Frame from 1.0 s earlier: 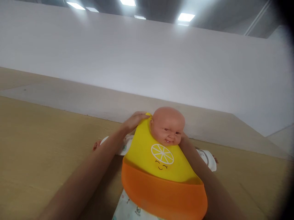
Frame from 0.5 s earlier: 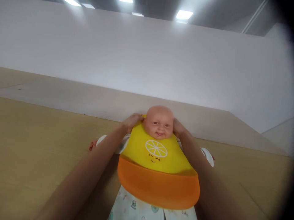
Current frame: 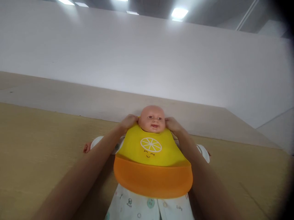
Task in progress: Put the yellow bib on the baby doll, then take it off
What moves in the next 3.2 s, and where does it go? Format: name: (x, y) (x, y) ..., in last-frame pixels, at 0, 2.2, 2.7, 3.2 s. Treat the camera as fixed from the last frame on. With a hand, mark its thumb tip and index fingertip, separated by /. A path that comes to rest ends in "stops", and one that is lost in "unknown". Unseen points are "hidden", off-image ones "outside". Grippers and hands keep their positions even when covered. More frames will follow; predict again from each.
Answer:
baby doll in white pajamas: (152, 174) (149, 181) stops
left hand: (141, 123)/(141, 123) (132, 149)/(131, 134) (122, 150)/(126, 147) (117, 152)/(119, 161)
right hand: (162, 125)/(161, 126) (181, 154)/(179, 150) (182, 153)/(180, 159) (188, 157)/(183, 175)

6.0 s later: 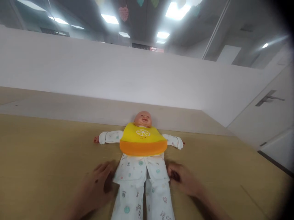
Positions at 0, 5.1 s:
left hand: (110, 182)/(115, 169) (104, 199)/(107, 181)

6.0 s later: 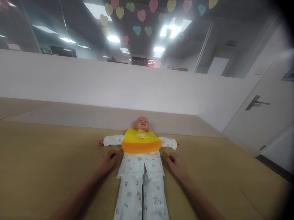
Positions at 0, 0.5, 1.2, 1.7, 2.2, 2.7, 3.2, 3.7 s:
left hand: (117, 156)/(117, 159) (121, 147)/(124, 149) (122, 150)/(124, 150) (122, 151)/(124, 152) (122, 149)/(124, 150) (121, 148)/(123, 149) (123, 149)/(125, 150) (123, 149)/(125, 149)
right hand: (168, 157)/(168, 161) (161, 147)/(160, 148) (162, 147)/(166, 153) stops

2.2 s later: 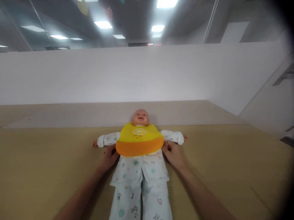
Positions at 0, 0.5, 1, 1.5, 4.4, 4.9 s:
left hand: (119, 150)/(122, 150) (117, 149)/(120, 148) (120, 149)/(122, 149) (119, 150)/(123, 149) (103, 143)/(101, 149) (101, 142)/(101, 145)
right hand: (164, 146)/(168, 150) (164, 146)/(168, 150) (163, 146)/(168, 150) (163, 145)/(168, 150) (179, 138)/(179, 142) (183, 135)/(183, 140)

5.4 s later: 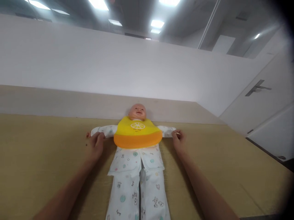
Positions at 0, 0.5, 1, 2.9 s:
yellow bib with orange pocket: (138, 133) (138, 132) (138, 132) (140, 151)
baby doll in white pajamas: (138, 152) (138, 152) (138, 152) (140, 168)
right hand: (173, 133)/(173, 133) (160, 143)/(162, 145) (161, 143)/(164, 146) (152, 118)/(148, 119)

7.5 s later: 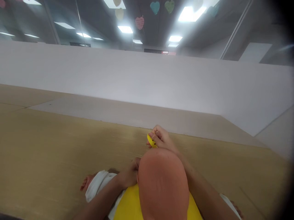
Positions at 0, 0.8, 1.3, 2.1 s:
yellow bib with orange pocket: (130, 208) (155, 212) (156, 208) (155, 204)
baby doll in white pajamas: (158, 207) (157, 201) (156, 198) (155, 196)
left hand: (153, 177)/(155, 176) (153, 167)/(159, 164) (146, 168)/(154, 164) (137, 155)/(137, 147)
right hand: (149, 132)/(154, 136) (159, 129)/(163, 135) (158, 131)/(163, 136) (165, 132)/(168, 136)

